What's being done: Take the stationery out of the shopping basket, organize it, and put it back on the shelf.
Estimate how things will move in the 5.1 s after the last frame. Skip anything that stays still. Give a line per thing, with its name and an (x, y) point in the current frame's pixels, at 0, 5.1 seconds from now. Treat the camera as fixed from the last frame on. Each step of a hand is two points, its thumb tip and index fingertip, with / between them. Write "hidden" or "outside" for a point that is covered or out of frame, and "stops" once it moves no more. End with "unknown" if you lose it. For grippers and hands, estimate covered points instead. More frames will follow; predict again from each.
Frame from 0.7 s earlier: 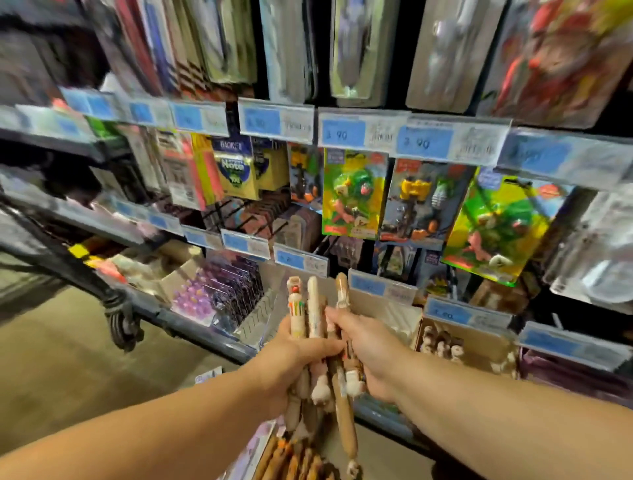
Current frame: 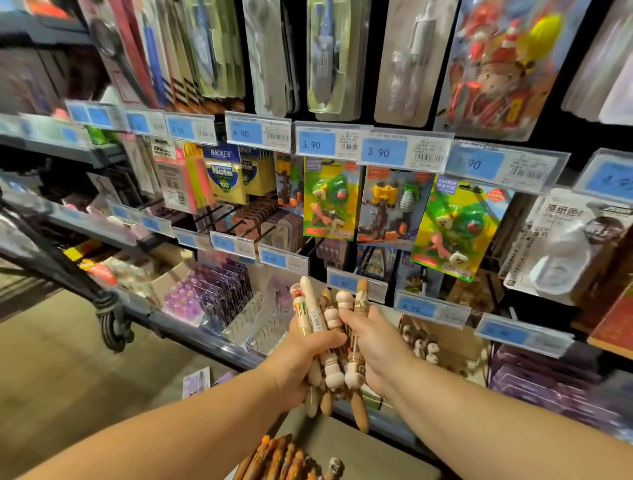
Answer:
bunch of cream and tan character pens: (329, 346) (392, 398)
left hand: (349, 345)/(349, 324) (409, 386)/(407, 372)
right hand: (338, 307)/(336, 304) (435, 348)/(431, 356)

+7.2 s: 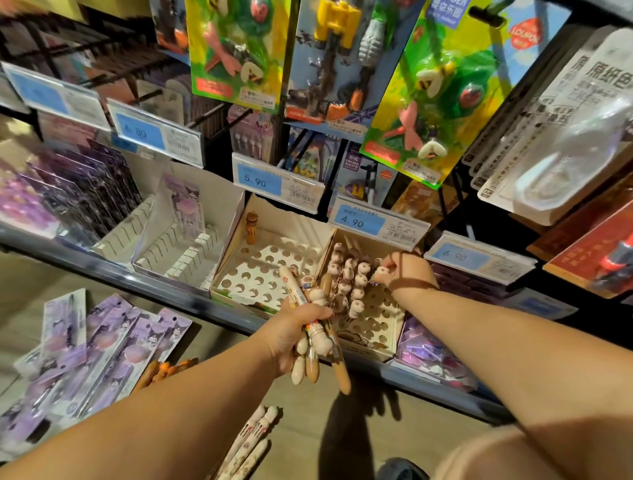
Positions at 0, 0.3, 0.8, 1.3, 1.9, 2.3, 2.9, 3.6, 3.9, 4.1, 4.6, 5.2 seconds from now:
bunch of cream and tan character pens: (311, 330) (313, 327) (311, 320) (337, 344) (326, 338) (318, 332) (318, 329) (328, 330) (338, 336) (342, 342) (328, 342) (323, 335)
cream multicolor character pen: (377, 278) (375, 278) (361, 274) hidden hidden hidden hidden hidden hidden hidden hidden hidden
tan pen with white animal top: hidden hidden hidden (353, 360) (390, 281) (382, 278) stops
tan pen with white animal top: hidden hidden hidden hidden hidden hidden hidden hidden (359, 313) (369, 316) (412, 332) (395, 314)
left hand: (333, 315)/(331, 307) (334, 314)/(331, 303) (331, 303)/(326, 294) (366, 338)/(366, 313) (355, 332)/(347, 319) (346, 327)/(341, 317) (345, 326)/(342, 312) (350, 330)/(358, 321) (365, 341)/(375, 330) (368, 344)/(375, 334) (353, 342)/(354, 336) (348, 334)/(350, 326)
right hand: (391, 277)/(390, 268) (386, 268)/(384, 262) (344, 278)/(345, 288) (342, 313)/(353, 308) (396, 281)/(399, 267) (388, 276)/(394, 268) (385, 278)/(393, 272) (369, 281)/(370, 282) (352, 310)/(359, 319) (362, 312)/(358, 311) (393, 297)/(391, 311) (395, 315)/(413, 314)

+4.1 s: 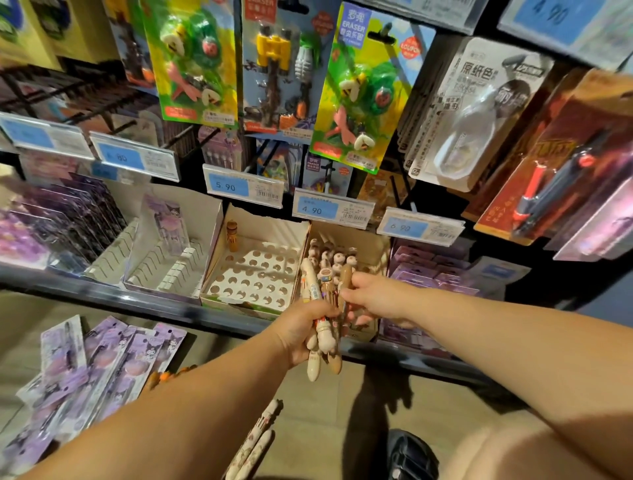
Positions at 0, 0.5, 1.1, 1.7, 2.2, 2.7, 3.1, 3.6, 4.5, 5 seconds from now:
bunch of cream and tan character pens: (320, 319) (310, 322) (305, 318) (296, 312) (297, 312) (302, 314) (311, 323) (299, 321) stops
tan pen with white animal top: (343, 295) (383, 303) (368, 292) (353, 279) (346, 281) (347, 286) hidden hidden hidden hidden
tan pen with white animal top: hidden hidden hidden hidden hidden hidden (331, 311) (357, 284) (347, 289) (347, 298)
left hand: (343, 316)/(350, 308) (331, 319)/(333, 314) (327, 313)/(328, 307) (314, 307)/(314, 306) (317, 304)/(319, 302) (322, 306)/(321, 303) (334, 317)/(333, 314) (326, 313)/(316, 313) (310, 283)/(319, 306) (306, 280)/(322, 304)
right hand: (336, 291)/(334, 292) (362, 275)/(363, 288) (368, 292)/(385, 290) (352, 281)/(355, 269) (341, 274)/(338, 265) (344, 271)/(345, 279) (333, 284)/(332, 282) (363, 264)/(362, 256) (348, 278)/(353, 271) (351, 290)/(348, 285)

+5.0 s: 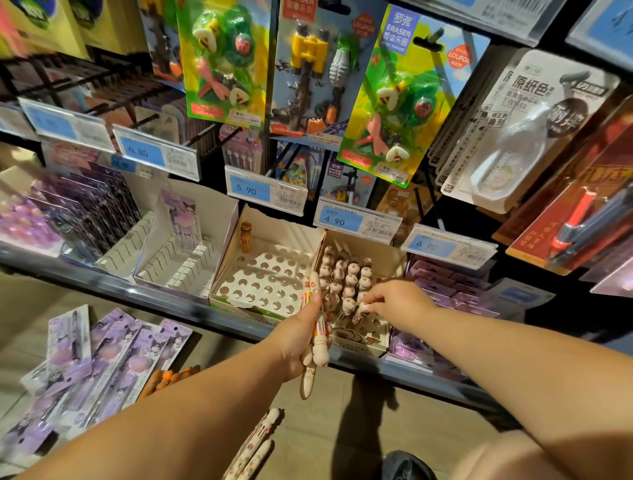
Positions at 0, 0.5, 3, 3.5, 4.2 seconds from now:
bunch of cream and tan character pens: (314, 335) (319, 325) (313, 316) (315, 318) (331, 321)
left hand: (320, 291)/(334, 317) (335, 293)/(342, 305) (332, 300)/(332, 300) (334, 298)/(334, 300) (353, 307)/(354, 307)
right hand: (365, 303)/(361, 298) (334, 325)/(345, 322) unknown

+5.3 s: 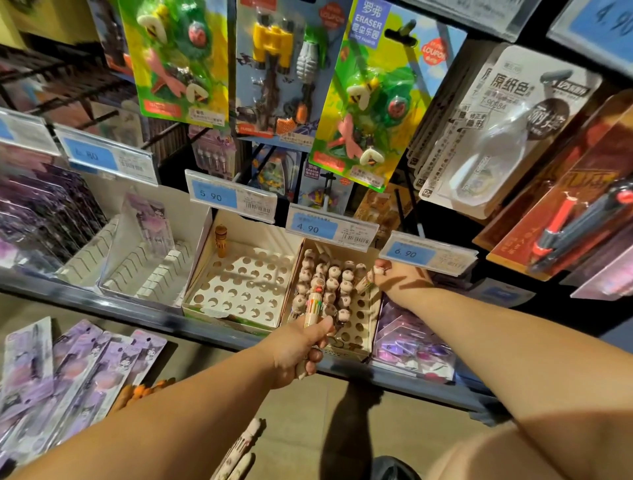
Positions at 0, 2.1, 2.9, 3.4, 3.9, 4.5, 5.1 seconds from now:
bunch of white multicolor character pens: (240, 450) (240, 450) (240, 450) (240, 450) (240, 450) (218, 470) (210, 467)
bunch of orange-brown character pens: (140, 381) (140, 381) (140, 381) (140, 381) (124, 442) (125, 443) (109, 447)
left hand: (335, 318)/(325, 328) (322, 308)/(317, 281) (292, 311)/(293, 279) (215, 394)/(223, 375) (185, 438)/(211, 400) (180, 435)/(202, 426) (153, 441)/(164, 440)
right hand: (374, 274)/(375, 276) (362, 290)/(367, 284) (361, 283)/(361, 275) (269, 434)/(283, 447) (216, 448)/(252, 454) (191, 454)/(258, 429) (177, 444)/(254, 414)

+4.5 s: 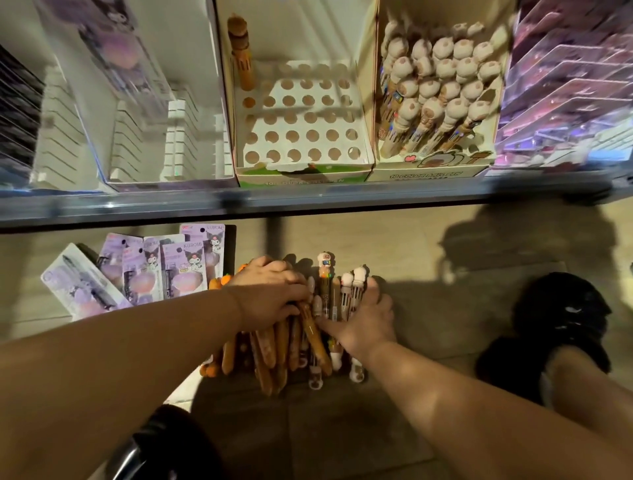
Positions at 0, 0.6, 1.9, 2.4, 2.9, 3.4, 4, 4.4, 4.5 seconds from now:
bunch of white multicolor character pens: (338, 319) (331, 318) (375, 320) (361, 274) (329, 266) (207, 160) (212, 109) (215, 98) (219, 99)
bunch of orange-brown character pens: (267, 335) (244, 345) (272, 328) (245, 298) stops
left hand: (302, 306)/(316, 292) (277, 319)/(285, 314) (334, 308)/(340, 294) (364, 236)/(369, 278) (360, 289)/(351, 247) (194, 180)/(201, 114) unknown
right hand: (318, 317)/(370, 277) (300, 314)/(362, 266) (353, 321)/(379, 285) (346, 258)/(344, 247) (328, 205)/(311, 228) outside/(46, 72) unknown

